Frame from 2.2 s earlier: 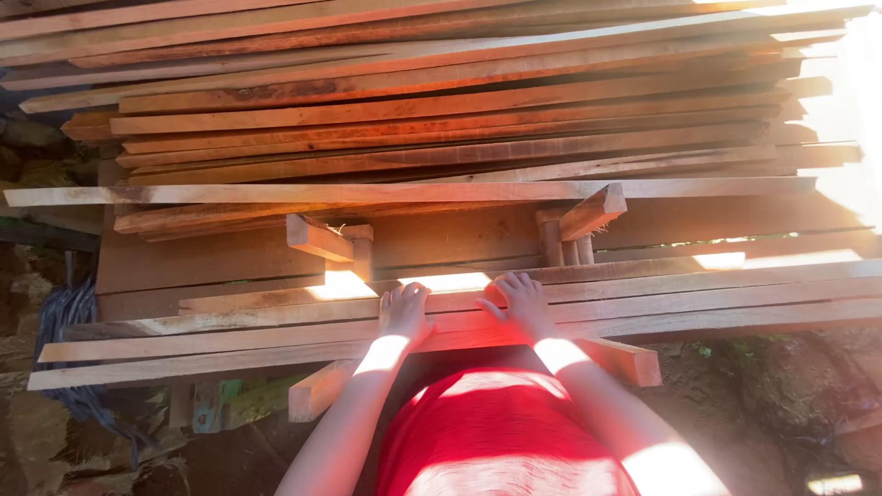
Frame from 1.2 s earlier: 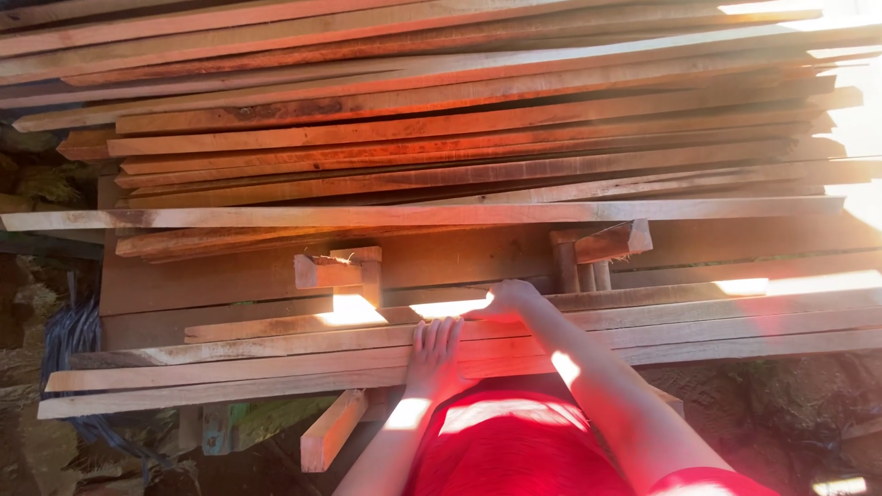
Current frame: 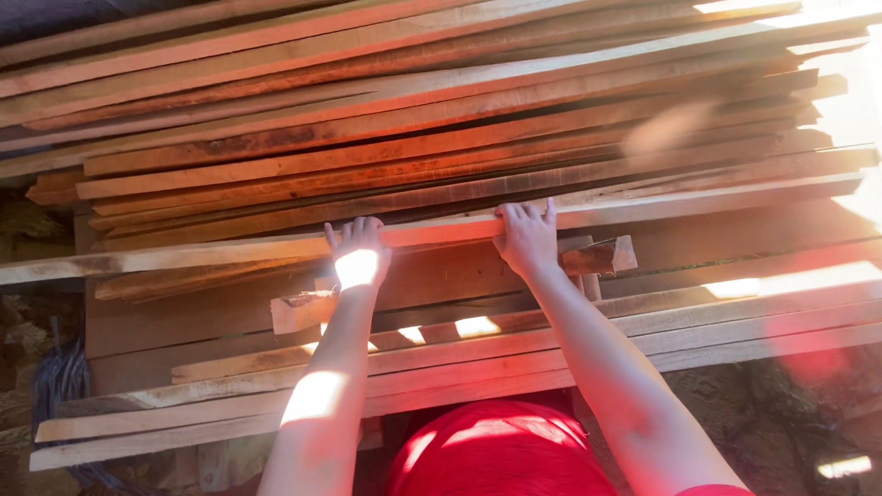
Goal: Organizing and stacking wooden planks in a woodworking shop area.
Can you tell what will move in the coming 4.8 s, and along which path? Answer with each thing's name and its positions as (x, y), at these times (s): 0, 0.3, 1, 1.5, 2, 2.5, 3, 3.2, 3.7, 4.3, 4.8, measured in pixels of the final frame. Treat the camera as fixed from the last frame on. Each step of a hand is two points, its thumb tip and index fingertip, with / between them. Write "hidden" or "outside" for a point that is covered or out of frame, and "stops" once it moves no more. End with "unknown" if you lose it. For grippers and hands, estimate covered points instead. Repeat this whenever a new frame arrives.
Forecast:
long pale wooden plank: (438, 231) (449, 226) (463, 376) (466, 351) (462, 352) (460, 346) (460, 343) (460, 345) (460, 343) (457, 344) (454, 349)
left hand: (377, 243)/(375, 223) (375, 241)/(364, 219) (411, 387)/(408, 368) (429, 363)/(418, 344) (437, 369)/(419, 354) (438, 374)/(422, 348) (440, 369)/(418, 339) stops
right hand: (500, 236)/(502, 210) (519, 234)/(536, 201) (501, 392)/(526, 376) (491, 364)/(506, 333) (491, 358)/(501, 333) (488, 345)/(499, 330) (483, 347)/(500, 330) (484, 349)/(501, 330) (482, 348)/(490, 327) (480, 359)/(488, 329) (480, 358)/(491, 330)

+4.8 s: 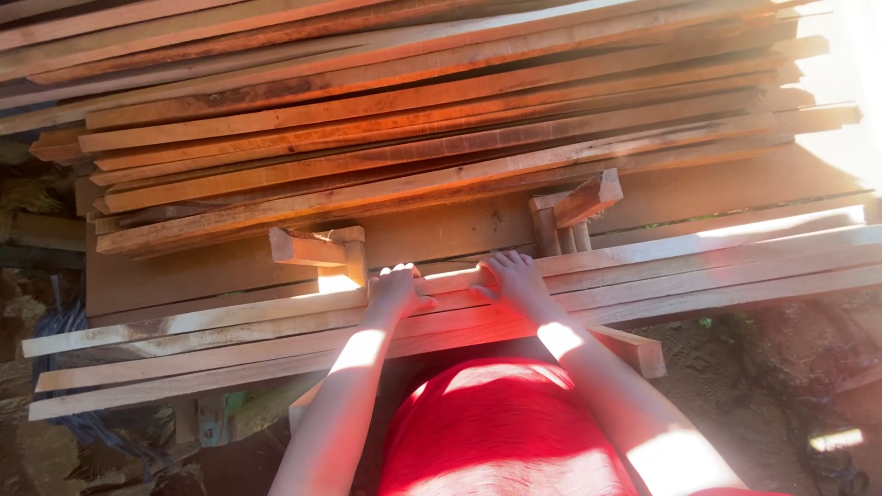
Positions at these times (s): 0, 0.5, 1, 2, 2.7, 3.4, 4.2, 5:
left hand: (435, 306)/(416, 279) (436, 303)/(419, 275) (436, 303)/(419, 276) (437, 301)/(421, 270) (459, 344)/(441, 276) (474, 340)/(429, 272) (455, 295)/(436, 267) (383, 71)/(370, 59)
right hand: (476, 289)/(486, 263) (470, 286)/(484, 263) (469, 285)/(481, 261) (472, 278)/(474, 257) (445, 272)/(475, 272) (449, 280)/(479, 279) (460, 280)/(478, 260) (459, 55)/(469, 37)

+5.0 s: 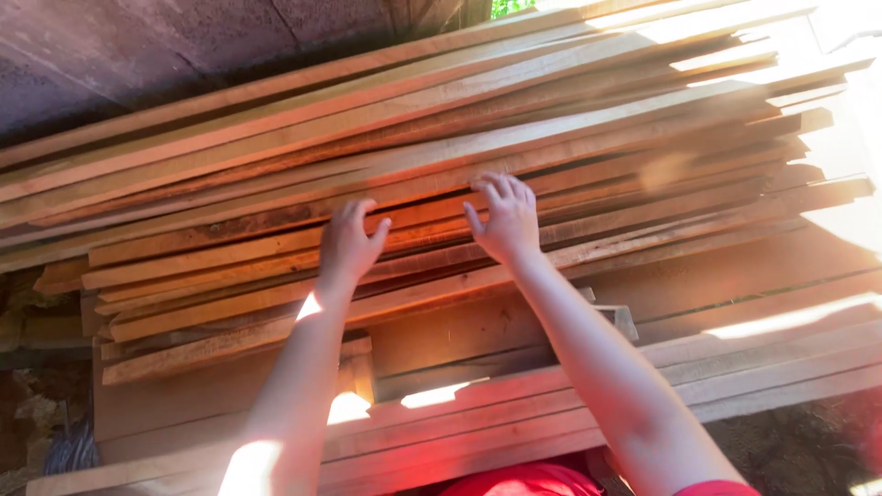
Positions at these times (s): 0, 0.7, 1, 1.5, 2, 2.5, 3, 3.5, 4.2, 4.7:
long pale wooden plank: (420, 158) (431, 199) (454, 301) (486, 485) (495, 492) (488, 459) (487, 468) stops
left hand: (391, 221)/(378, 208) (362, 226)/(346, 203) (397, 349)/(376, 320) outside outside outside/(447, 487) outside/(446, 487) outside/(448, 489) outside/(456, 477) outside/(461, 486)
right hand: (468, 206)/(476, 189) (496, 212)/(505, 182) (529, 344)/(549, 291) outside outside (536, 493)/(538, 463) outside/(536, 468) outside/(533, 481) outside/(521, 466) outside/(525, 471)

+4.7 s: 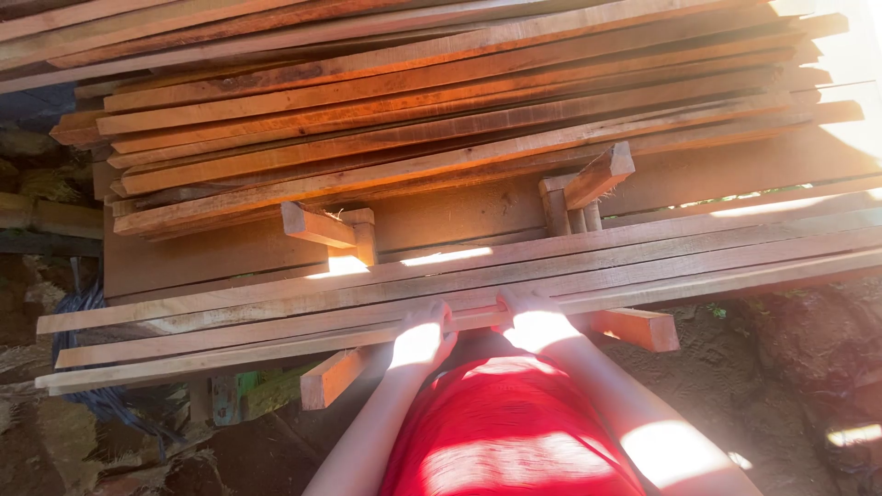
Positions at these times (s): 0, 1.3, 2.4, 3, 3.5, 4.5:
long pale wooden plank: (474, 318) (459, 322) (457, 317) (463, 302) stops
long tan wooden plank: hidden hidden hidden outside outside (424, 23)
left hand: (454, 336)/(445, 320) (476, 324)/(471, 312) (475, 317)/(470, 306) (470, 200)/(463, 196) outside (349, 25)/outside
right hand: (497, 331)/(507, 309) (449, 280)/(488, 268) (438, 267)/(458, 255) (443, 123)/(451, 116) outside (497, 1)/outside

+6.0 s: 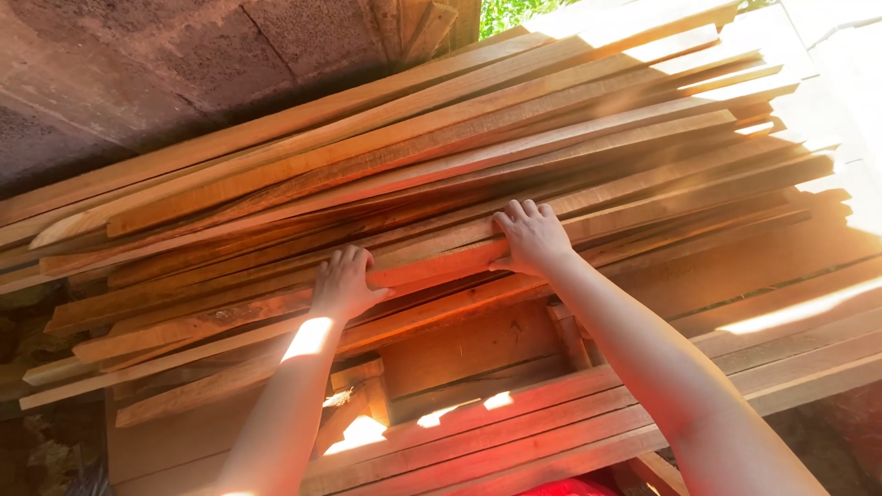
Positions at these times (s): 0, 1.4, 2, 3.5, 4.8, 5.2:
long tan wooden plank: (441, 269) (457, 305) (480, 327) (508, 487) outside outside
wooden plank with pointed end: (434, 244) (429, 267) stops
left hand: (390, 293)/(368, 264) (430, 338)/(412, 310) (450, 366)/(437, 334) outside/(480, 471) outside/(484, 441) outside/(485, 439)
right hand: (493, 269)/(500, 214) (493, 307)/(500, 281) (506, 347)/(515, 298) outside/(533, 475) outside/(534, 475) outside/(529, 474)

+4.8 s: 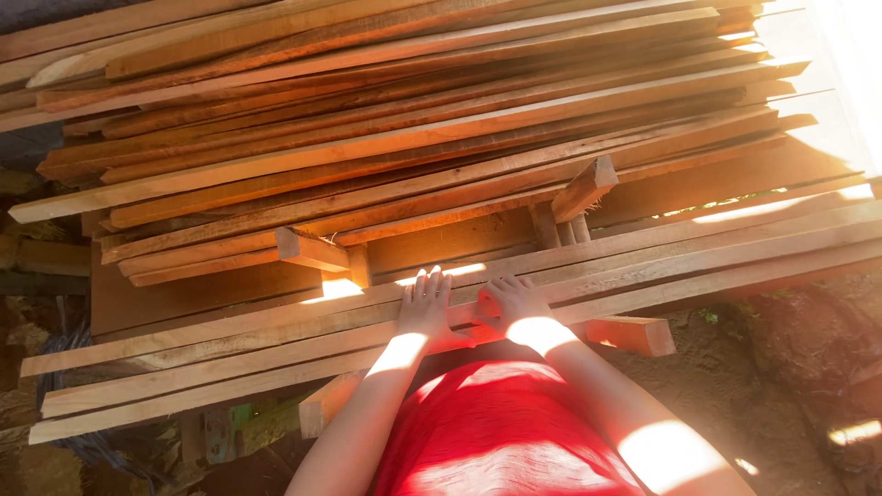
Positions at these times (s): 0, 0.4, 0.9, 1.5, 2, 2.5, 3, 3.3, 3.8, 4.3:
long tan wooden plank: (466, 335) (469, 335) (469, 333) (471, 334) (474, 329) (466, 291) (462, 282) (462, 286) (468, 304) (459, 259)
left hand: (472, 345)/(444, 274) (472, 344)/(446, 273) (473, 341)/(444, 271) (471, 342)/(445, 273) (455, 358)/(444, 323) (441, 310)/(434, 291) (442, 315)/(429, 286) (445, 316)/(434, 290) (449, 324)/(435, 299) (430, 268)/(422, 254)
right hand: (476, 317)/(485, 298) (472, 322)/(482, 302) (471, 327)/(477, 299) (473, 314)/(476, 290) (499, 340)/(504, 306) (499, 305)/(500, 277) (493, 301)/(496, 276) (499, 305)/(496, 276) (502, 312)/(502, 288) (495, 249)/(496, 234)

